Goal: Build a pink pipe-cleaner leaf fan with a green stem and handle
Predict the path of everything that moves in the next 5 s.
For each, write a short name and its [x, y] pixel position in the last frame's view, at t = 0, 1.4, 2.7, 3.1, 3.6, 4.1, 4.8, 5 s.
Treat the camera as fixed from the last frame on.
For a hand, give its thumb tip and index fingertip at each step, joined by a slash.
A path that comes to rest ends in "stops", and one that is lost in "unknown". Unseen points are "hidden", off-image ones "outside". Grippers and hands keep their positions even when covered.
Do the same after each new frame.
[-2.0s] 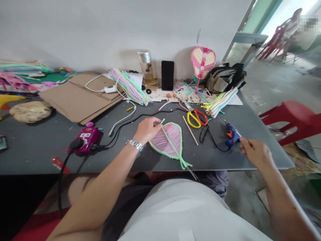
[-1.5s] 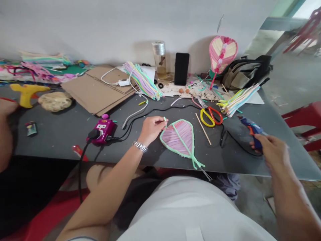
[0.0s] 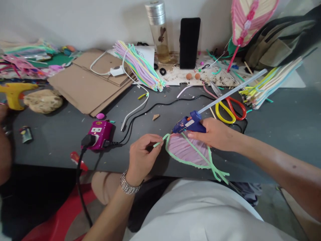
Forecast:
blue hot glue gun: [192, 125] [193, 122] [195, 121] [196, 121] [193, 123] [191, 126] [187, 129] [188, 130]
right hand: [188, 136]/[195, 138] [190, 132]/[203, 135] [194, 131]/[205, 133] [193, 130]/[202, 130] [192, 131]/[197, 131] [189, 136]/[192, 134] [186, 139]/[202, 142] [188, 138]/[201, 142]

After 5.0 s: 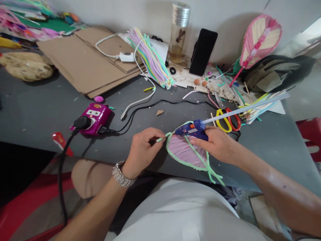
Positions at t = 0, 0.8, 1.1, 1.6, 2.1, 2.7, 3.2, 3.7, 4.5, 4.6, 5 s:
blue hot glue gun: [193, 131] [194, 132] [192, 134] [193, 136] [291, 129] [284, 153] [269, 143] stops
left hand: [161, 139]/[164, 141] [161, 139]/[164, 141] [161, 139]/[164, 140] [162, 138]/[165, 140] [168, 135]/[167, 136] [177, 132]/[174, 132] [168, 134]/[170, 129] [168, 142]/[170, 138] [168, 142]/[171, 137] [168, 142]/[171, 137] [168, 140]/[173, 134]
right hand: [191, 139]/[202, 144] [193, 140]/[199, 145] [191, 142]/[198, 145] [190, 145]/[196, 148] [267, 132]/[265, 131] [280, 157]/[277, 158] [182, 131]/[173, 126] [179, 128]/[177, 132] [181, 126]/[179, 128] stops

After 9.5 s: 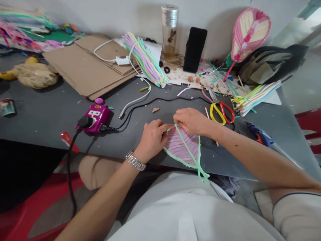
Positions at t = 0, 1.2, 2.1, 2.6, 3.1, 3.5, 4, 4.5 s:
pink pipe-cleaner leaf fan with green rim: [183, 146] [183, 144] [183, 144] [183, 144] [183, 145] [186, 141] [193, 144] [199, 151]
scissors with yellow and red handles: [220, 110] [220, 110] [228, 107] [226, 150] [206, 168] [217, 175] [233, 183] [305, 205]
left hand: [166, 132]/[173, 128] [160, 132]/[161, 136] [166, 143]/[167, 127] [172, 146]/[167, 129] [167, 155]/[162, 136] [177, 155]/[165, 137] [217, 182]/[200, 158] [225, 193]/[219, 173]
right hand: [181, 123]/[177, 125] [208, 140]/[203, 139] [222, 112]/[224, 111] [222, 165]/[222, 150] [212, 174]/[215, 169] [221, 180]/[224, 178] [227, 181]/[237, 181] [265, 202]/[260, 182]

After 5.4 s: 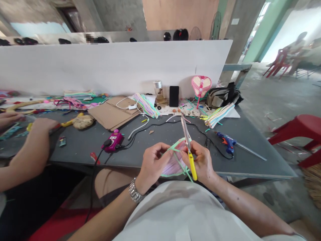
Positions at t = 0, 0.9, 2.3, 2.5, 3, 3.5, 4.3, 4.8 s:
pink pipe-cleaner leaf fan with green rim: [177, 160] [165, 154] [157, 155] [156, 155] [156, 156] [155, 157] [156, 155] [159, 154]
scissors with yellow and red handles: [190, 152] [202, 145] [202, 151] [202, 151] [202, 151] [201, 151] [184, 145] [183, 147]
left hand: [174, 151]/[173, 154] [157, 145]/[156, 148] [149, 145]/[147, 149] [148, 145]/[147, 148] [149, 145]/[148, 148] [147, 146]/[146, 150] [150, 146]/[149, 149] [151, 145]/[154, 146]
right hand: [180, 153]/[186, 156] [192, 147]/[198, 150] [194, 154]/[199, 155] [194, 154]/[199, 155] [194, 155]/[199, 156] [194, 155]/[198, 156] [185, 148]/[189, 148] [183, 142]/[184, 141]

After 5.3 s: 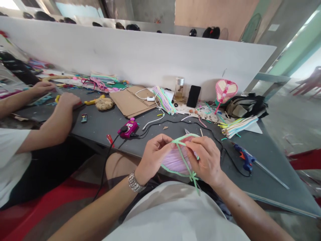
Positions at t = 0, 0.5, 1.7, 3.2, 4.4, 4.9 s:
pink pipe-cleaner leaf fan with green rim: [179, 157] [182, 160] [185, 159] [183, 153] [172, 148] [179, 149]
left hand: [176, 144]/[173, 146] [181, 146]/[179, 149] [178, 149]/[176, 149] [170, 148]/[168, 150] [159, 145]/[159, 145] [161, 145]/[164, 142]
right hand: [188, 149]/[184, 146] [186, 147]/[185, 144] [187, 146]/[186, 142] [188, 139]/[189, 134] [193, 154]/[192, 158] [192, 150]/[191, 152]

